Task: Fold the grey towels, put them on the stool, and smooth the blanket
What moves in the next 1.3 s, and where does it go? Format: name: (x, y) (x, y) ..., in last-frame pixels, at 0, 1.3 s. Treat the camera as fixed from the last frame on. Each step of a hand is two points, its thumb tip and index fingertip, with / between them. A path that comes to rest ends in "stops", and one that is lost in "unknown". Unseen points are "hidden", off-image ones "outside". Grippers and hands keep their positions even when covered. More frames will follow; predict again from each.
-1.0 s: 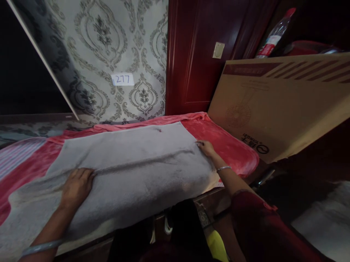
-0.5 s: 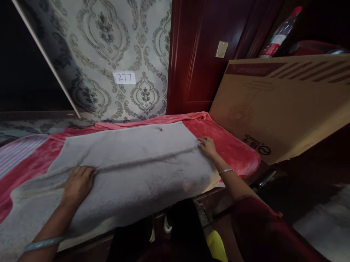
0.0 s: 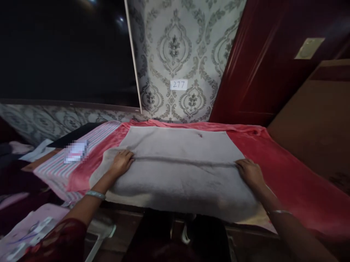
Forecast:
left hand: (134, 158)/(134, 157) (109, 153)/(113, 152)
right hand: (237, 164)/(234, 164) (244, 163)/(241, 163)

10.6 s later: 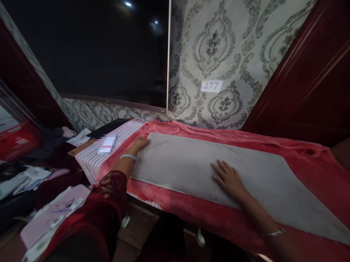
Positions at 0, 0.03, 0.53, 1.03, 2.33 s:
right hand: (215, 175)/(212, 165) (213, 175)/(210, 166) (213, 178)/(209, 166) (215, 179)/(211, 167) (189, 181)/(187, 168)

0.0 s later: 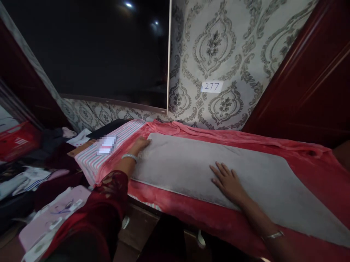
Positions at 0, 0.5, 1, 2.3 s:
left hand: (151, 140)/(149, 142) (152, 134)/(151, 135) (149, 142)/(148, 144) (159, 167)/(160, 156)
right hand: (214, 177)/(211, 167) (213, 180)/(210, 167) (216, 180)/(212, 168) (189, 182)/(187, 169)

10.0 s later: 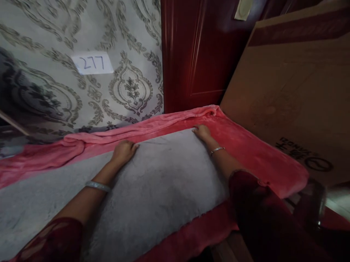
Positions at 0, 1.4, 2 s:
grey towel: (118, 193) (134, 183) hidden
right hand: (193, 130)/(193, 126) (194, 127)/(192, 126) (193, 151)/(191, 140)

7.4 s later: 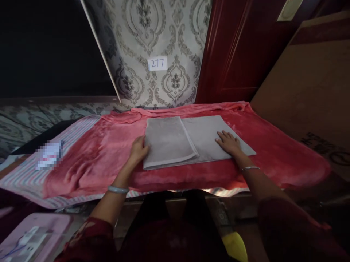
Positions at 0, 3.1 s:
grey towel: (191, 140) (173, 151)
left hand: (151, 145)/(149, 137) (132, 132)/(131, 133)
right hand: (216, 139)/(216, 134) (136, 179)/(131, 171)

